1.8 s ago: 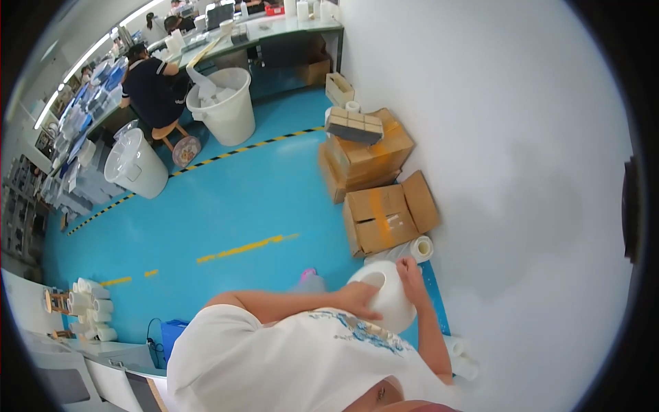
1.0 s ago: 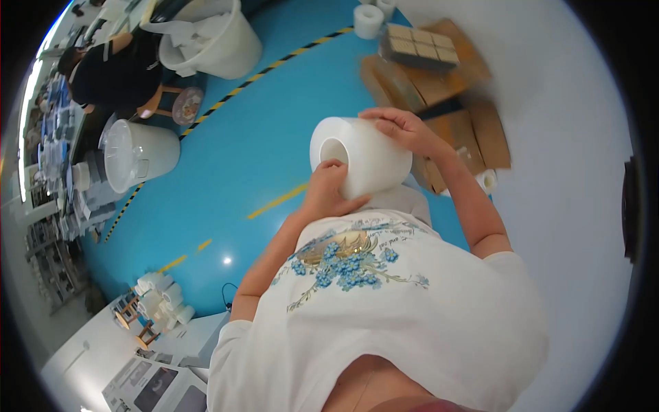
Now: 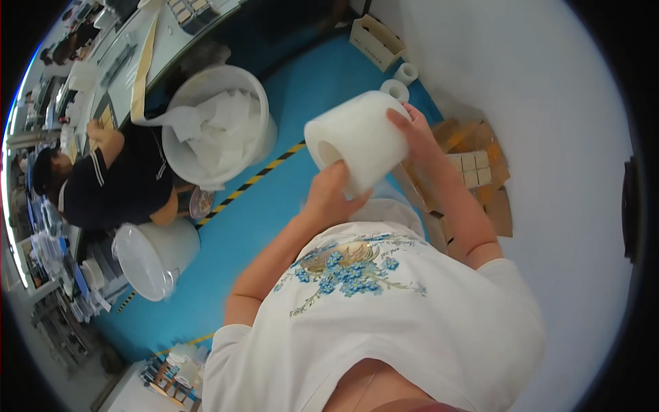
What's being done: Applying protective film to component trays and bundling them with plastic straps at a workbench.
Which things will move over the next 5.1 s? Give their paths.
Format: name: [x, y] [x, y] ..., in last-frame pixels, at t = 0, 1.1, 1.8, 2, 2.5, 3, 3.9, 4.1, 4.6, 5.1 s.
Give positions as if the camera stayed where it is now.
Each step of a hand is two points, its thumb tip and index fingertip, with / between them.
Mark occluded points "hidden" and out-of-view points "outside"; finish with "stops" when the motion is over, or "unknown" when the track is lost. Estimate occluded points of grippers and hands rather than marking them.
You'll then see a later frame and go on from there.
wide roll of clear protective film: [358, 141] outside outside outside outside outside outside outside outside outside
left hand: [361, 197]/[362, 170] outside outside outside outside outside outside outside outside outside
right hand: [386, 111]/[378, 111] outside outside outside outside outside outside outside outside outside

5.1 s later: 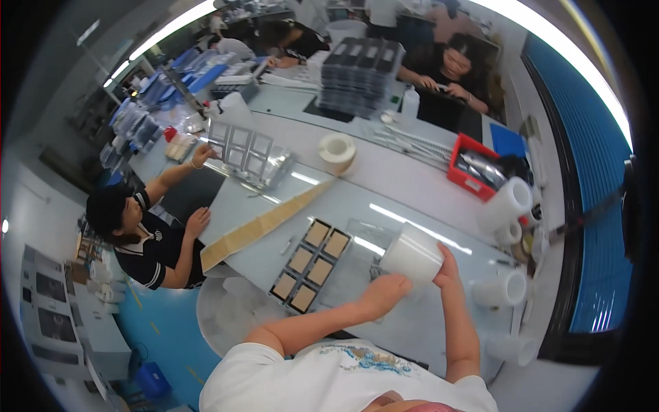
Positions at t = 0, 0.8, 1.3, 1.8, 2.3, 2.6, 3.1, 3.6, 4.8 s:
wide roll of clear protective film: [414, 256] [415, 186] [417, 196] stops
left hand: [401, 293]/[401, 290] [361, 331]/[363, 327] [359, 321]/[358, 318] [360, 322]/[359, 317] [363, 319]/[360, 315] stops
right hand: [437, 239]/[422, 240] [437, 172]/[431, 184] [390, 371]/[393, 363] outside outside outside/[356, 406] [349, 404]/[354, 403] outside outside

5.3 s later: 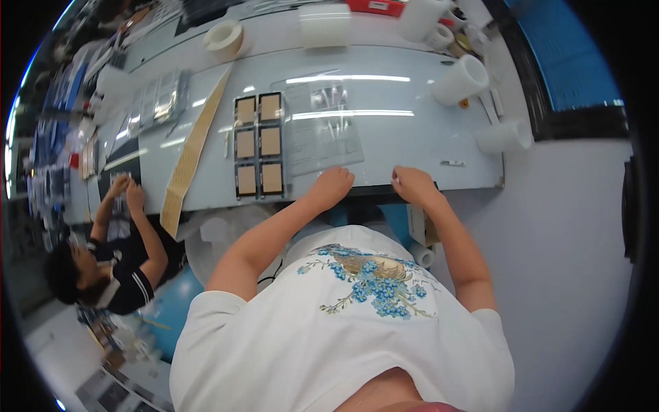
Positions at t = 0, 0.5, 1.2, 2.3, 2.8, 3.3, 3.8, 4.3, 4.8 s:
stack of clear trays with six tan components: [259, 145] [259, 145] [259, 145] [325, 91] [335, 99] [334, 104] stops
left hand: [347, 188]/[345, 183] [353, 215]/[353, 211] [233, 147]/[236, 143] [305, 83]/[307, 75] [316, 95]/[314, 87] [316, 102]/[311, 94] [315, 106]/[308, 97] [311, 105]/[308, 100] [313, 177]/[304, 165]
right hand: [396, 181]/[399, 177] [358, 173]/[352, 159] [294, 148]/[301, 131] [339, 86]/[343, 71] [351, 95]/[356, 81] [348, 102]/[356, 88] [351, 101]/[356, 91] [348, 98]/[359, 91] [371, 177]/[377, 171]

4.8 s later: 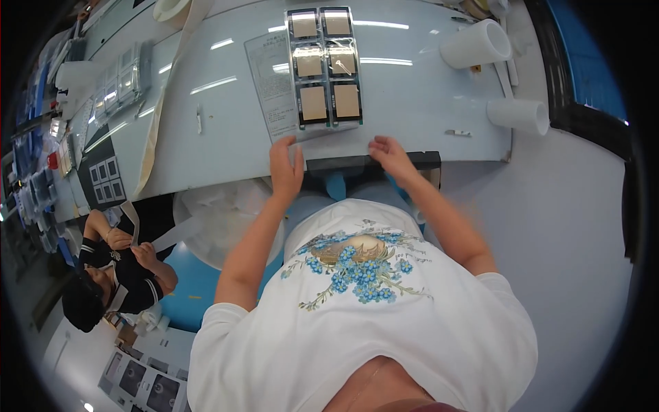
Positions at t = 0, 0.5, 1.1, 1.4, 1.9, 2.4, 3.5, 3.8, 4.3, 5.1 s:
wide roll of clear protective film: outside outside outside outside outside outside outside outside [350, 118] [339, 169]
left hand: [302, 149]/[291, 135] [325, 184]/[327, 157] [324, 139]/[320, 135] [321, 158]/[322, 153] [309, 107]/[305, 108] [311, 106]/[303, 106] [322, 56]/[323, 31] [320, 57]/[320, 31] [315, 46]/[310, 30] [298, 137]/[323, 140]
right hand: [368, 146]/[374, 136] [360, 152]/[357, 162] [362, 142]/[366, 137] [375, 153]/[379, 155] [358, 103]/[361, 98] [356, 104]/[362, 99] outside outside [383, 77]/[361, 88] [355, 126]/[343, 133]

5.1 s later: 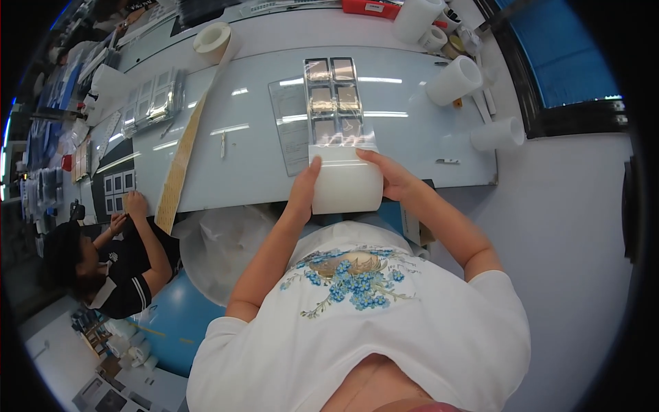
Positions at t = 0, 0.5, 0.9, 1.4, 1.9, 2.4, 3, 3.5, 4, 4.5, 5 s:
wide roll of clear protective film: [346, 180] [350, 202] [349, 208] [349, 217] [345, 217] [348, 218] [344, 220] [342, 222] [342, 221] [340, 227] [315, 222]
small silver utility knife: [447, 161] [447, 161] [447, 161] [447, 161] [447, 161] [439, 159] [364, 155] [328, 177] [374, 175] [402, 159] [402, 159]
left hand: [311, 158]/[331, 166] [324, 174]/[335, 182] [323, 180]/[332, 187] [327, 188]/[336, 197] [323, 189]/[331, 197] [331, 197]/[334, 204] [327, 196]/[331, 205] [328, 198]/[335, 204] [331, 202]/[337, 209] [322, 215]/[329, 221] [295, 214]/[303, 211]
right hand: [357, 151]/[347, 161] [363, 168]/[352, 183] [360, 176]/[349, 192] [359, 180]/[348, 196] [373, 179]/[369, 198] [443, 162]/[444, 159] [365, 160]/[364, 154] [336, 179]/[332, 175] [384, 174]/[383, 174] [331, 173]/[315, 163] [393, 188]/[391, 181]

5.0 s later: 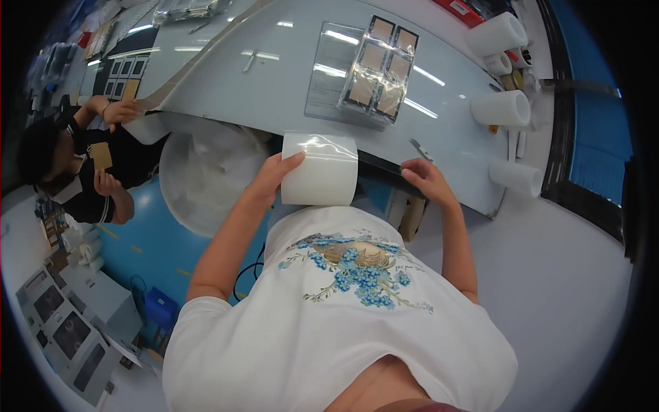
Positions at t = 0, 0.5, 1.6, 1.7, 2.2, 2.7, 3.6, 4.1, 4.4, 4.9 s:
wide roll of clear protective film: [320, 170] [330, 136] outside outside outside outside outside hidden hidden hidden
stack of clear trays with six tan components: [380, 69] [380, 69] [380, 69] [380, 69] [380, 69] [370, 66] [366, 239] [296, 277] [292, 270] [300, 257]
left hand: [301, 155]/[307, 157] [323, 132]/[323, 124] outside outside [317, 10]/[304, 4] [342, 59]/[336, 58] [366, 213]/[363, 204] [297, 265]/[306, 263] [292, 262]/[298, 260] [304, 244]/[315, 243]
right hand: [404, 173]/[403, 167] [345, 162]/[348, 146] [339, 1]/outside outside [404, 87]/[402, 92] [354, 63]/[375, 70] [360, 235]/[363, 226] [290, 263]/[292, 258] [288, 257]/[287, 254] [299, 246]/[293, 243]

